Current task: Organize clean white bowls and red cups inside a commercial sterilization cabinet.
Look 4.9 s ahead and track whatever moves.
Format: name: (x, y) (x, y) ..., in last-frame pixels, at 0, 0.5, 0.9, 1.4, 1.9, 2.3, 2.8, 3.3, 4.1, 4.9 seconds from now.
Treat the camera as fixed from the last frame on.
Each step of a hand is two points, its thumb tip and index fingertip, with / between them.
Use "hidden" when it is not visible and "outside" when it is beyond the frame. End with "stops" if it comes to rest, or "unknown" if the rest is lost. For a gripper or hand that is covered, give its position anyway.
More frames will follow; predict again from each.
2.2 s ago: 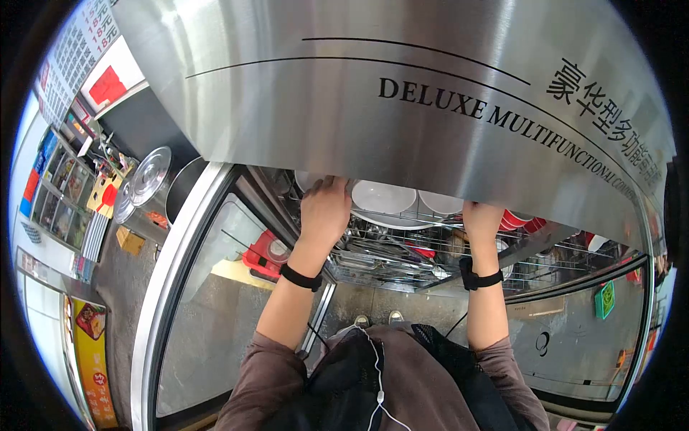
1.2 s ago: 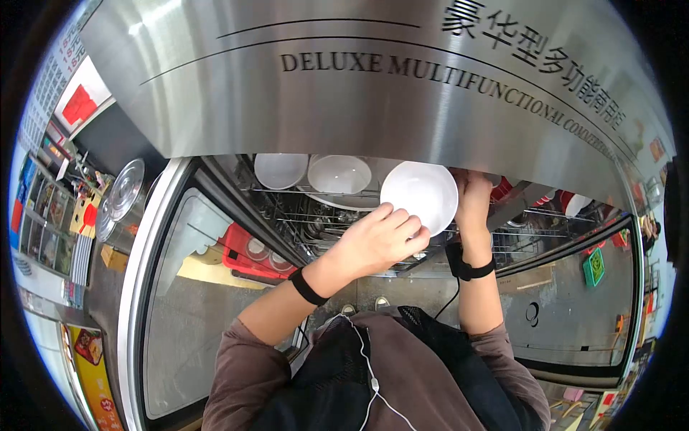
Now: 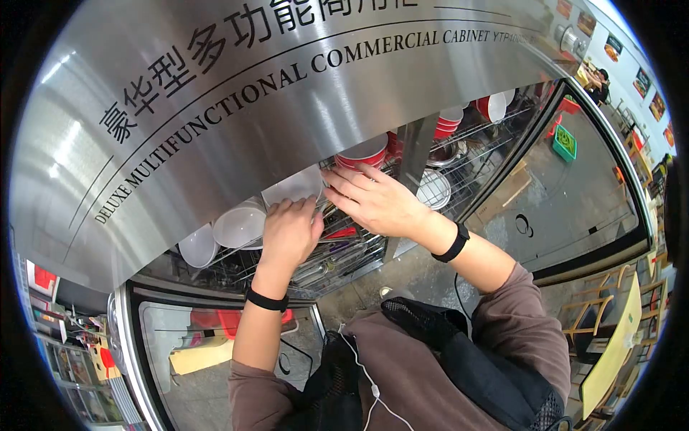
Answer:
white bowl: (294, 189) (279, 199) (276, 201) (276, 201) (276, 201) hidden hidden hidden hidden hidden
white bowl: (198, 247) (198, 247) (190, 251) (192, 242) (250, 248) (305, 195) (295, 194) (300, 195) (295, 198) (295, 198)
left hand: (318, 219)/(312, 200) (319, 207)/(306, 187) (221, 250)/(209, 244) (204, 254)/(201, 246) (270, 293)/(264, 280) (315, 232)/(316, 218) (319, 213)/(310, 206) (325, 207)/(304, 195) (293, 256)/(289, 237) (215, 243)/(209, 241)
right hand: (351, 209)/(331, 188) (332, 205)/(313, 185) (317, 211)/(310, 187) (319, 212)/(309, 192) (319, 221)/(302, 185) (358, 200)/(337, 178) (335, 221)/(320, 192) (334, 212)/(321, 192) (313, 181)/(315, 160) (306, 182)/(318, 173)

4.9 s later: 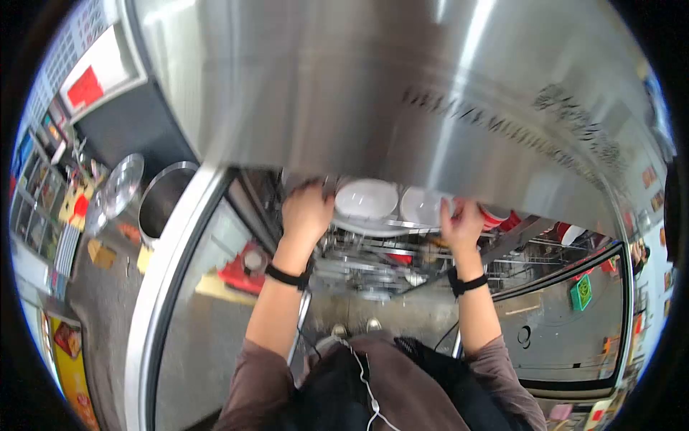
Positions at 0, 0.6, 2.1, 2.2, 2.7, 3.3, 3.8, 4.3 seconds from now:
left hand: (329, 196)/(319, 189) (325, 194)/(318, 185) (451, 228)/(446, 211) (459, 228)/(450, 212) (458, 225)/(445, 217) (440, 267)/(463, 232) (376, 360)/(361, 361) (325, 405)/(320, 405)
right hand: (443, 203)/(455, 204) (441, 206)/(451, 206) (508, 275)/(516, 275) (510, 276)/(518, 276) (516, 278)/(521, 281) (485, 349)/(492, 340) (435, 369)/(442, 353) (425, 389)/(434, 378)

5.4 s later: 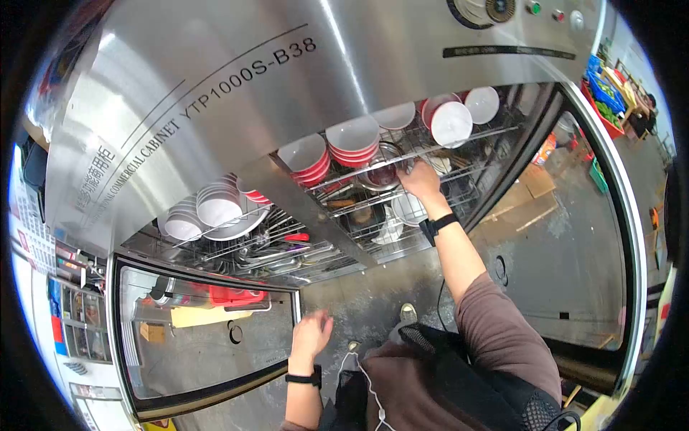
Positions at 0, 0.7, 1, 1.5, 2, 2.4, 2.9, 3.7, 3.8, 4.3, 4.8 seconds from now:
stainless steel bowl: (380, 169) (382, 187) (341, 307) outside outside outside (190, 410) (150, 359) (152, 353) (185, 321) (229, 290)
left hand: (331, 321)/(325, 314) (308, 356)/(302, 349) (299, 385)/(289, 369) outside outside outside (194, 424)/(190, 420) (142, 359)/(144, 359) (144, 353)/(147, 351) (174, 326)/(180, 327) (185, 349)/(186, 352)
right hand: (401, 168)/(413, 163) (405, 188)/(406, 183) (362, 298)/(354, 287) outside outside outside (196, 404)/(198, 402) (158, 349)/(161, 353) (157, 345)/(160, 346) (188, 307)/(189, 310) (237, 284)/(240, 291)

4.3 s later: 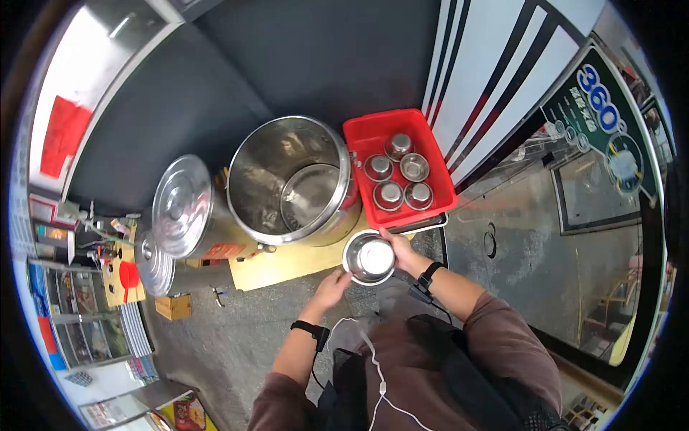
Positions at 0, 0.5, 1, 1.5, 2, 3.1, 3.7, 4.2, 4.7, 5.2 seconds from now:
stainless steel bowl: (369, 258) (401, 202) (391, 199) stops
left hand: (350, 274)/(348, 276) (323, 319)/(320, 324) (327, 304)/(326, 310) (331, 303)/(332, 308) (336, 305)/(335, 308) (306, 359)/(305, 357) (343, 384)/(340, 382) (486, 368)/(483, 360) (572, 306)/(570, 299) (617, 217)/(615, 212)
right hand: (381, 228)/(375, 235) (422, 189)/(415, 202) (406, 185)/(404, 196) (399, 182)/(401, 196) (397, 182)/(404, 190) (403, 283)/(408, 280) (431, 369)/(435, 361) (534, 363)/(534, 355) (582, 326)/(581, 322) (622, 230)/(621, 228)

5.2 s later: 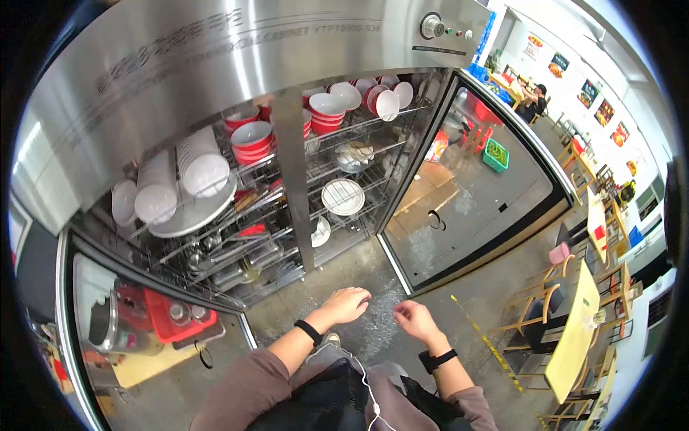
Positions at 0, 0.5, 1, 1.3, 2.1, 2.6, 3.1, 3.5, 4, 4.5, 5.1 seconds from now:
red cup with white inside: (344, 96) (344, 96) hidden hidden (396, 103) (404, 101) hidden hidden hidden hidden hidden
red cup with white inside: hidden hidden hidden hidden hidden hidden hidden hidden (327, 118) (335, 108) (418, 95)
left hand: (366, 306)/(367, 298) (308, 199)/(295, 173) (326, 180)/(322, 162) (301, 191)/(300, 173) (293, 190)/(271, 162) (295, 176)/(267, 157) (296, 175)/(272, 150) (290, 179)/(267, 158) (274, 182)/(267, 158) (272, 186)/(258, 157) (269, 183)/(258, 158)
right hand: (394, 315)/(397, 310) (380, 214)/(379, 212) (353, 118)/(345, 103) (342, 120)/(337, 121) (393, 108)/(395, 103) (403, 101)/(403, 99) (397, 107)/(389, 104) (406, 101)/(397, 95) (339, 124)/(334, 119) (341, 114)/(342, 107) (414, 107)/(416, 103)

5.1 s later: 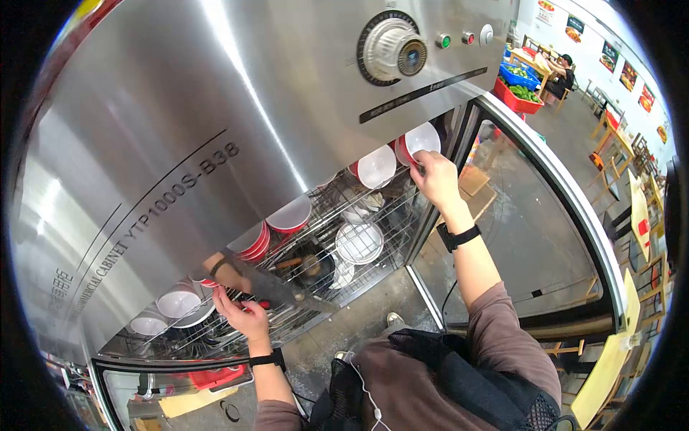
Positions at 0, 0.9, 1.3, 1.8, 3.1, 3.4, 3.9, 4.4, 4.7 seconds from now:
red cup with white inside: (289, 213) (289, 213) (289, 213) (289, 213) (415, 146) (409, 144) hidden hidden hidden
right hand: (413, 166)/(417, 159) (390, 143)/(385, 131) (394, 146)/(391, 138) (303, 224)/(304, 209) (411, 159)/(412, 152) (401, 158)/(404, 154) (390, 156)/(394, 151) (394, 157)/(401, 151) (319, 183)/(317, 171)

